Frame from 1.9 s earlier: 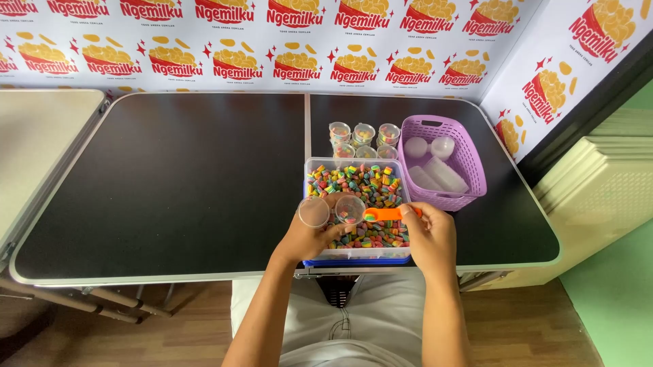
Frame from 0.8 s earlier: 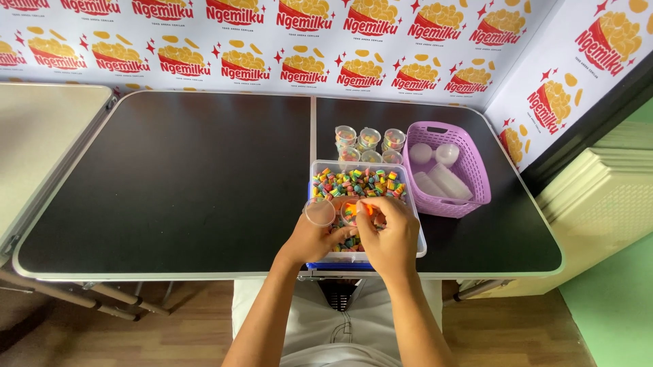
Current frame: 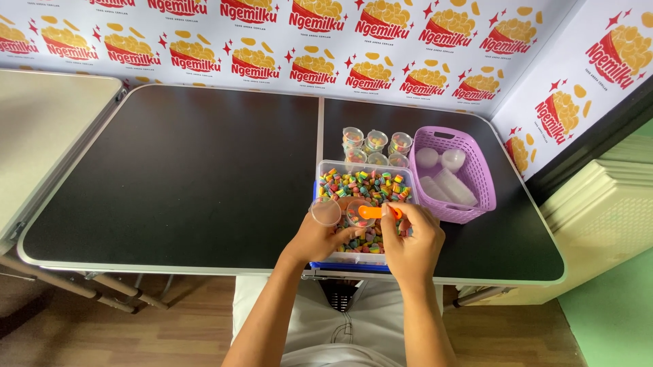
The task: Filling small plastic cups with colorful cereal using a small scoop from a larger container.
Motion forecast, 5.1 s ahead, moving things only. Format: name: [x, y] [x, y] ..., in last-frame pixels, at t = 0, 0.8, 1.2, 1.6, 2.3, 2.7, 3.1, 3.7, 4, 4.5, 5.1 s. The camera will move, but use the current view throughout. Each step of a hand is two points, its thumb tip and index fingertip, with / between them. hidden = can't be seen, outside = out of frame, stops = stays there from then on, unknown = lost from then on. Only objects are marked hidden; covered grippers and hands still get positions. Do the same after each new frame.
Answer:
orange plastic scoop: [377, 212] [405, 218] [407, 222] [401, 227] [398, 227] [401, 231] [407, 218] [380, 217] [378, 218] [383, 223] [376, 222]
right hand: [388, 207]/[387, 207] [418, 214]/[414, 211] [419, 217]/[416, 215] [412, 223]/[406, 220] [412, 220]/[410, 225] [414, 223]/[410, 228] [426, 211]/[417, 212] [390, 211]/[386, 213] [391, 214]/[388, 216] [398, 218]/[393, 220] [390, 219]/[386, 222]

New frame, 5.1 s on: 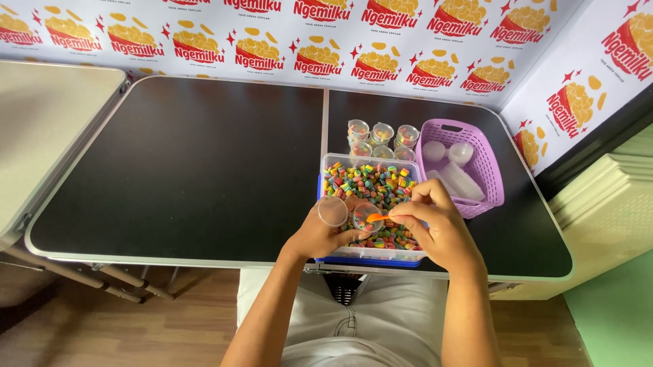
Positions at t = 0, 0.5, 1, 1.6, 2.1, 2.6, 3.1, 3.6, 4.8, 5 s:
orange plastic scoop: [381, 217] [385, 216] [418, 204] [409, 209] [394, 207] [389, 216] [390, 220] [397, 216] [390, 217] [388, 219]
right hand: [396, 214]/[391, 217] [402, 214]/[394, 214] [431, 202]/[426, 201] [416, 205]/[415, 204] [402, 199]/[399, 203] [392, 203]/[390, 212] [401, 200]/[398, 212] [407, 200]/[404, 208] [398, 201]/[397, 213] [397, 202]/[396, 216]

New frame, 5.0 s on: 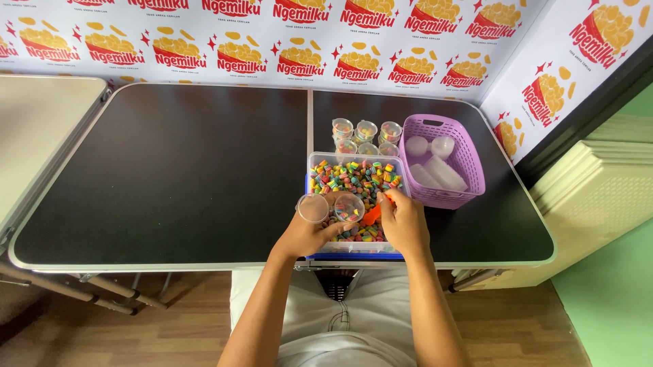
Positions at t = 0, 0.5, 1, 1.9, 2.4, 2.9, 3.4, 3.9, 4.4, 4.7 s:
orange plastic scoop: [373, 213] [372, 213] [375, 212] [365, 206] [383, 202] [377, 218] [371, 223] [369, 222] [361, 222] [357, 227]
right hand: [381, 197]/[381, 210] [376, 198]/[375, 213] [384, 192]/[378, 211] [377, 191]/[370, 197] [395, 196]/[390, 198] [388, 203]/[383, 211] [380, 208]/[376, 217] [377, 207]/[373, 215] [367, 209]/[366, 217] [361, 215]/[361, 225]

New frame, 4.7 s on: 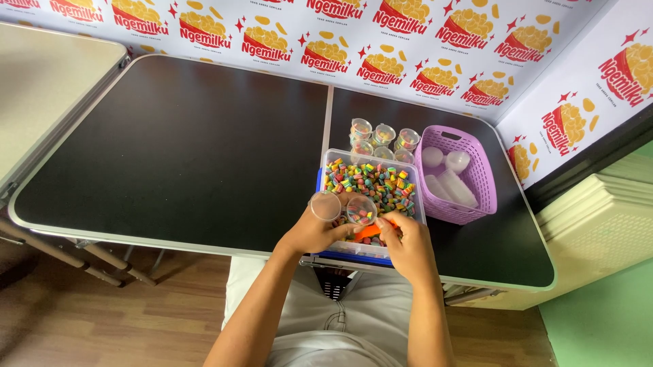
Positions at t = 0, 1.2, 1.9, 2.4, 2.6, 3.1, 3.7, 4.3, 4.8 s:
orange plastic scoop: [371, 230] [388, 228] [378, 205] [377, 209] [387, 212] [400, 222] [396, 233] [393, 235] [389, 228]
right hand: [377, 219]/[375, 229] [402, 214]/[396, 227] [390, 198]/[386, 204] [390, 206]/[384, 209] [400, 209]/[394, 212] [411, 210]/[408, 216] [403, 219]/[402, 228] [402, 219]/[398, 230] [401, 213]/[394, 224]

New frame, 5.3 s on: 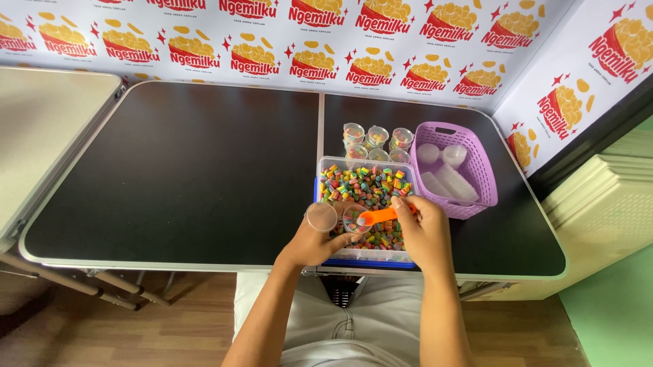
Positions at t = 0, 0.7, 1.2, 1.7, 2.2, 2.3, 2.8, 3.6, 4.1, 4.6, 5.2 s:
orange plastic scoop: [383, 215] [375, 220] [390, 217] [420, 241] stops
small clear cup with hinged lid: [356, 219] [356, 219] [356, 220] [357, 220] [355, 220] [355, 218] [358, 212] [357, 217] [363, 219] [367, 210] [380, 227]
left hand: [360, 236]/[361, 207] [363, 236]/[362, 208] [366, 236]/[366, 205] [358, 236]/[358, 206] [359, 236]/[359, 209] [360, 233]/[360, 208] [371, 222]/[356, 212] [362, 228]/[344, 221] [360, 230]/[366, 214] [361, 199]/[359, 215] [385, 243]/[385, 211]
right hand: [396, 203]/[391, 214] [386, 210]/[383, 216] [403, 205]/[401, 216] [429, 231]/[429, 239] [427, 230]/[429, 226] [416, 227]/[429, 211] [326, 245]/[382, 187] [355, 230]/[381, 202] [367, 216]/[359, 205] [380, 177]/[370, 214] [383, 201]/[379, 203]

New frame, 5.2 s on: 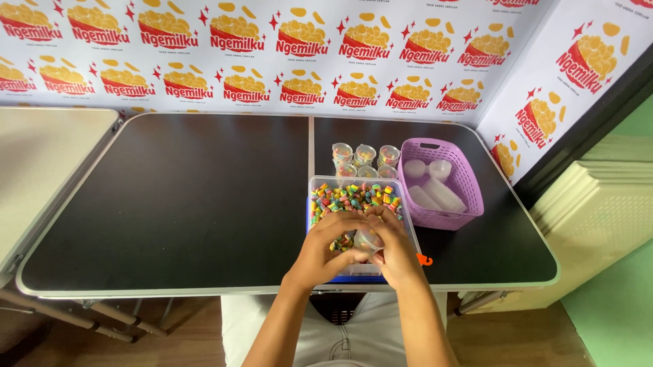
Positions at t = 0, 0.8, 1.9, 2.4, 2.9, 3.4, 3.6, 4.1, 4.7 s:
small clear cup with hinged lid: [368, 242] [377, 248] [383, 252] [438, 163] [387, 163] stops
left hand: [372, 256]/[371, 225] [372, 258]/[368, 239] [373, 258]/[373, 235] [286, 270]/[294, 269] [291, 298]/[301, 296] [285, 257]/[295, 257] [320, 218]/[324, 213] [336, 210]/[345, 208] [338, 212]/[350, 210]
right hand: [371, 216]/[368, 218] [384, 259]/[392, 233] [391, 260]/[389, 243] [430, 172]/[448, 162] [382, 171]/[392, 161] [382, 173]/[380, 172] [379, 166]/[376, 161] [438, 179]/[437, 171] [442, 174]/[438, 176]

